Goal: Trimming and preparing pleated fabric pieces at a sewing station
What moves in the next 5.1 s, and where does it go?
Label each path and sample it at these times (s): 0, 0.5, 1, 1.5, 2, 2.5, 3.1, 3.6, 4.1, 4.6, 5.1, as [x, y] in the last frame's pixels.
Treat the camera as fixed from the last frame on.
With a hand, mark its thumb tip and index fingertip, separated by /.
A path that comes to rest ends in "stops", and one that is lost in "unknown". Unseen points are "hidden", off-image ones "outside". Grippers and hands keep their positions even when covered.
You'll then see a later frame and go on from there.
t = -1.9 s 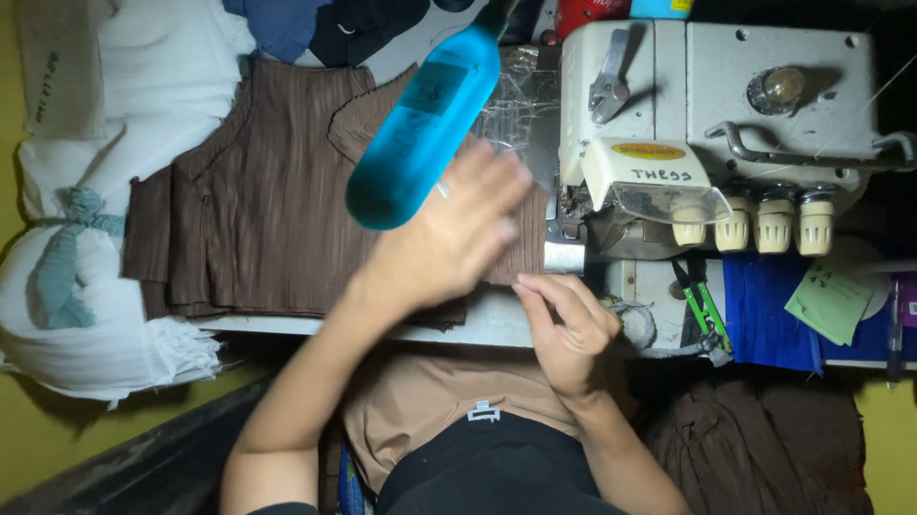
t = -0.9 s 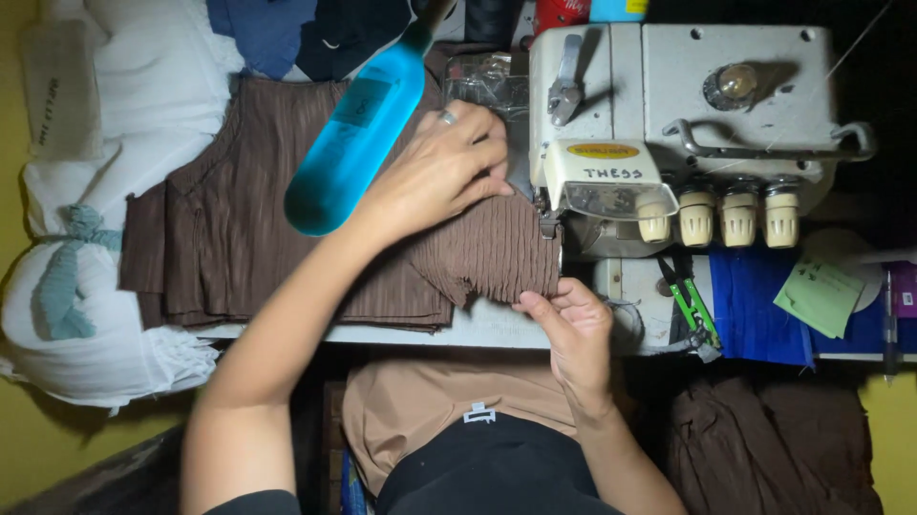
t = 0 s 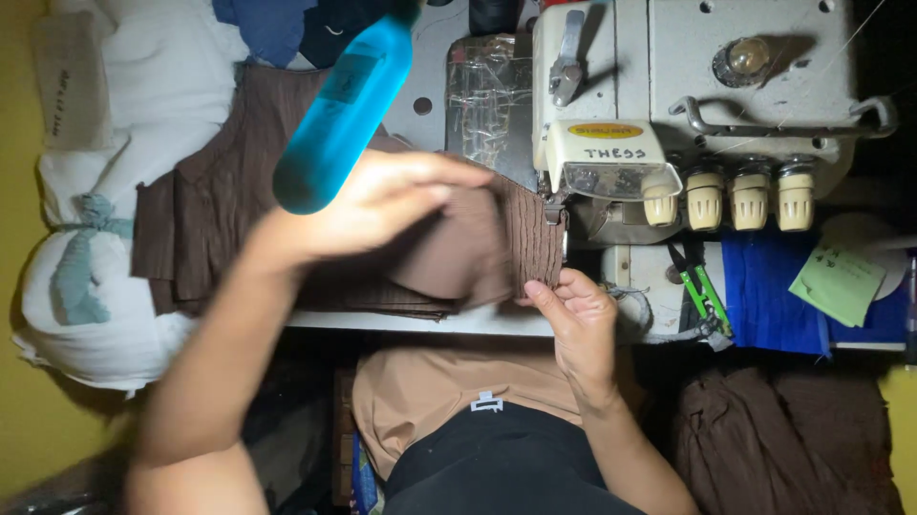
brown pleated fabric piece: [480, 236] [457, 200] [427, 227] [422, 222] [451, 246] [414, 214] [413, 218] [401, 186] [378, 215] [365, 221] [361, 221]
green thread snips: [696, 283] [696, 283] [696, 283] [696, 283] [696, 283] [696, 283] [696, 283] [696, 283] [686, 292] [570, 289] [548, 278]
left hand: [437, 189]/[472, 176] [520, 266]/[512, 258] [543, 226]/[525, 215] [545, 230]/[524, 218] [508, 205]/[496, 201] [520, 242]/[522, 224] [535, 272]/[544, 234] [527, 208]/[511, 164] [509, 114]/[475, 86] [424, 157]/[424, 161] [421, 165]/[424, 174]
right hand: [531, 285]/[533, 274] [533, 285]/[539, 278] [568, 300]/[543, 279] [539, 294]/[537, 277] [516, 295]/[514, 288] [522, 303]/[520, 316] [554, 301]/[545, 319] [578, 261]/[565, 298] [678, 314]/[695, 292] [560, 312]/[595, 276] [557, 296]/[561, 278]

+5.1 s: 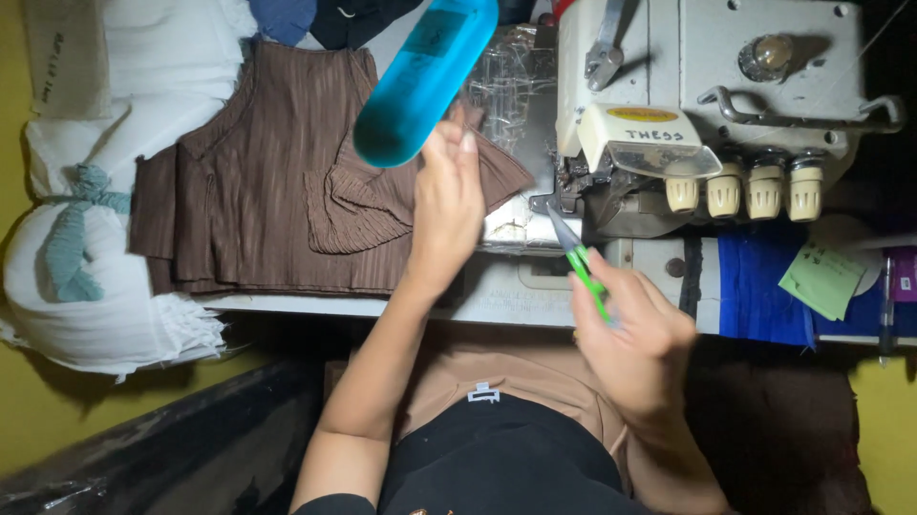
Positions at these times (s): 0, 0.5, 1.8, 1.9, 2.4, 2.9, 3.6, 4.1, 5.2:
brown pleated fabric piece: [394, 193] [293, 147] [523, 288] [529, 296] [550, 288] [543, 272] [510, 215] [506, 205] [524, 205]
green thread snips: [576, 257] [694, 282] stops
left hand: [459, 139]/[459, 150] [35, 159]/[35, 109] [527, 175]/[526, 169] [530, 194]/[537, 190] [556, 242]/[568, 190] [553, 190]/[563, 130] unknown
right hand: [583, 276]/[590, 258] [684, 292]/[710, 282] [534, 347]/[523, 320] [538, 351]/[524, 321] [569, 347]/[552, 327] [564, 348]/[541, 341] [565, 312]/[562, 330] [551, 309]/[542, 318] [541, 307]/[541, 289]

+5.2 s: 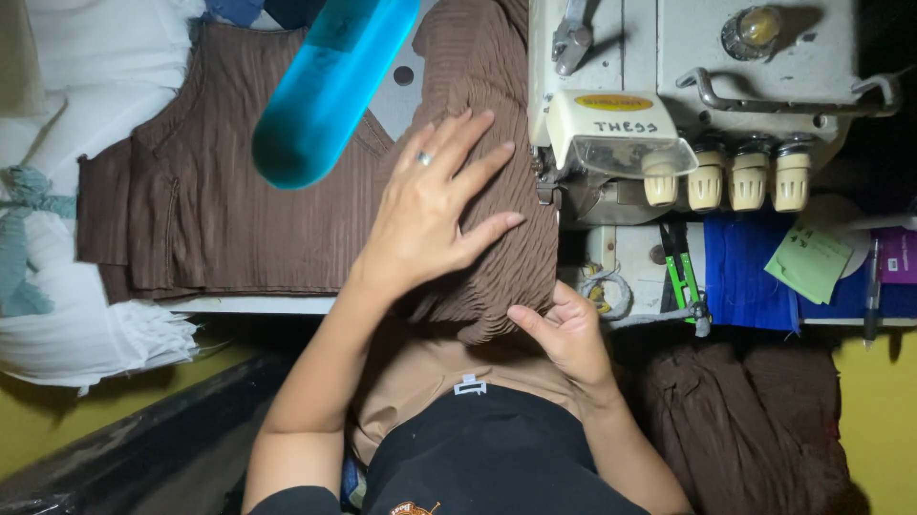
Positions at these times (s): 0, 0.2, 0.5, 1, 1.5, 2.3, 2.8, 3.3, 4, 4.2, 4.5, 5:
brown pleated fabric piece: [487, 200] [480, 222] [477, 194] [448, 121] [480, 126] [436, 167] [450, 145] [483, 207] [469, 202] [477, 217] [425, 180] [434, 198]
left hand: [520, 217]/[510, 151] [517, 171]/[509, 105] [516, 105]/[506, 41] [524, 203]/[514, 163] [497, 136]/[526, 89] [506, 250]/[518, 199] [496, 231]/[537, 200] [442, 142]/[389, 99] [421, 203]/[460, 200] [479, 217]/[483, 184] [545, 248]/[521, 234] [525, 187]/[509, 184]
right hand: [510, 306]/[511, 288] [509, 309]/[513, 278] [511, 310]/[556, 265] [515, 264]/[525, 236] [505, 260]/[511, 240] [520, 289]/[523, 287] [536, 278]/[541, 258] [532, 274]/[559, 291] [531, 274]/[538, 261] [534, 271]/[539, 257] [526, 282]/[537, 261] [584, 264]/[533, 250]

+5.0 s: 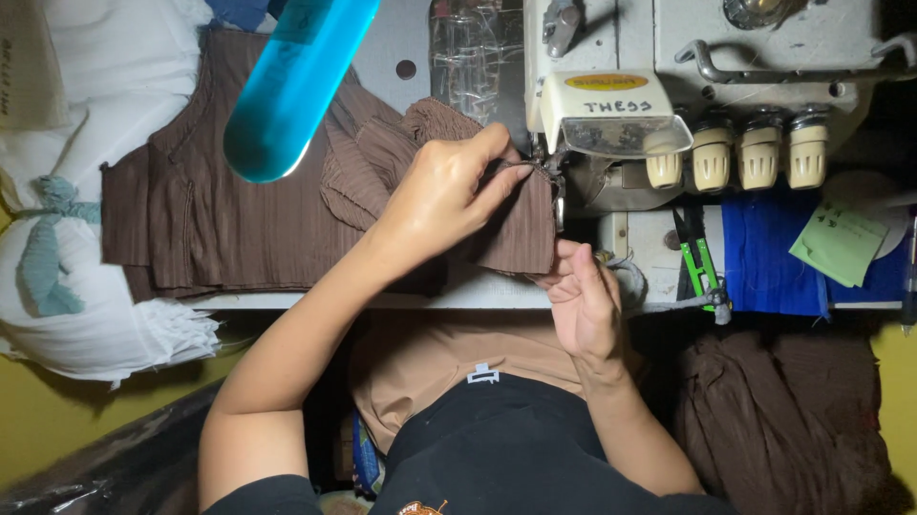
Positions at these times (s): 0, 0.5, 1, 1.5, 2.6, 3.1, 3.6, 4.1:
brown pleated fabric piece: [437, 186] [435, 186] [455, 208] [414, 157] [420, 116] [410, 134] [399, 141] [390, 148]
green thread snips: [695, 255] [695, 255] [695, 255] [695, 255] [695, 255] [689, 259] [601, 262] [520, 210]
left hand: [526, 171]/[510, 169] [524, 177]/[514, 175] [496, 171]/[472, 166] [513, 185]/[504, 180] [526, 180]/[504, 134] [505, 94]/[467, 37] [449, 154]/[450, 124] [477, 201]/[456, 164]
right hand: [592, 248]/[541, 236] [549, 264]/[542, 244] [517, 279]/[540, 249] [521, 283]/[516, 269] [567, 237]/[551, 215] [679, 290]/[706, 260] [591, 287]/[615, 252] [525, 232]/[526, 208]

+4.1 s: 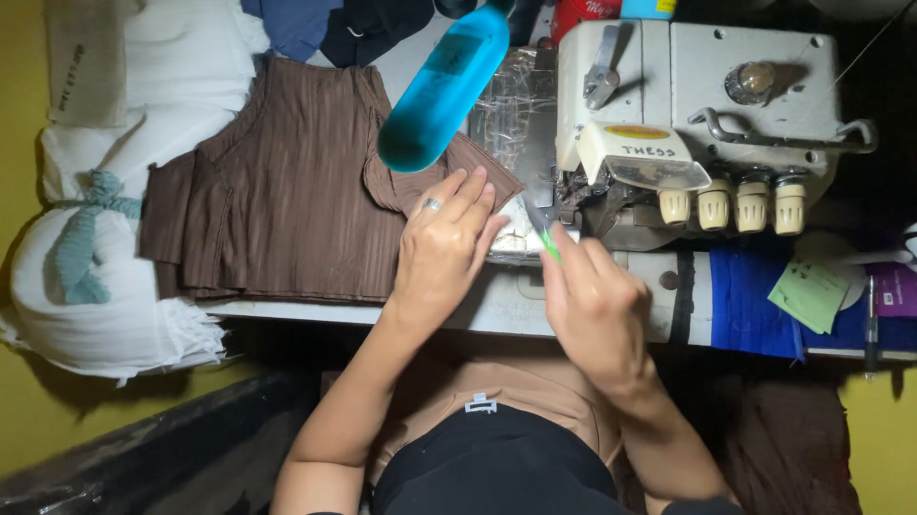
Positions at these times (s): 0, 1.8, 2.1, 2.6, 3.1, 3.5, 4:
brown pleated fabric piece: [437, 172] [632, 332] [622, 354] [492, 356] [283, 85] [313, 186] [282, 187]
green thread snips: [545, 236] hidden hidden [683, 296] stops
left hand: [510, 224]/[494, 191] [469, 352]/[484, 349] [437, 414]/[485, 371] [240, 402]/[291, 325] outside [124, 258]/[140, 207] [343, 286]/[357, 264]
right hand: [554, 253]/[557, 231] [839, 271]/[820, 245] [810, 237]/[803, 230] [676, 414]/[668, 343] [532, 179]/[494, 188] [424, 263]/[424, 263] [608, 336]/[579, 328]

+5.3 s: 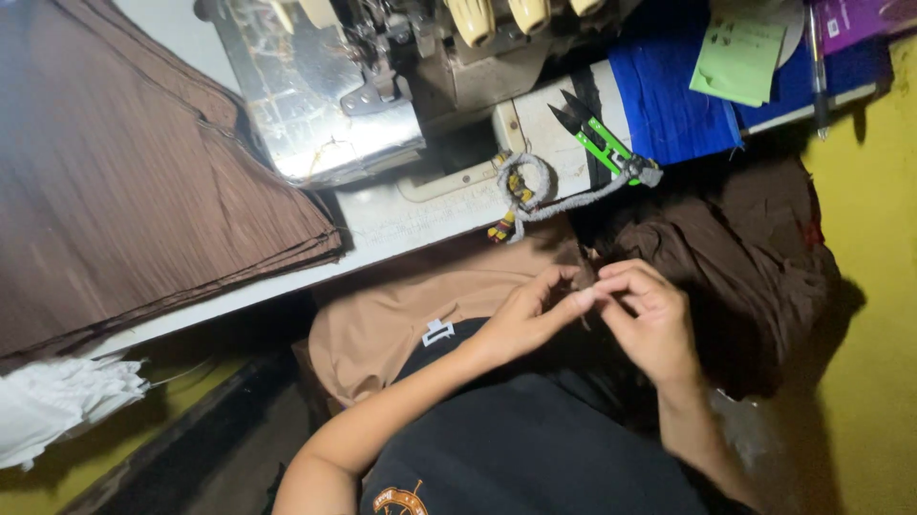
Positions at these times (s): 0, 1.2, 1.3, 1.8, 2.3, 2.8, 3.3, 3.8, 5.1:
brown pleated fabric piece: [590, 283] [256, 231] [295, 201] [388, 212] [388, 214] [359, 167] [305, 120] [304, 96] [303, 118]
left hand: [586, 304]/[586, 277] [34, 120]/[29, 70] [186, 39]/[168, 7] [363, 164]/[313, 91] [340, 127]/[305, 55] [295, 19]/outside outside [166, 7]/[170, 107] outside
right hand: [593, 293]/[596, 289] [420, 242]/[413, 245] [412, 275]/[424, 281] [458, 328]/[459, 332] [451, 328]/[460, 338] [450, 288]/[438, 292] [433, 213]/[405, 207] [435, 212]/[430, 208] [411, 234]/[429, 166]

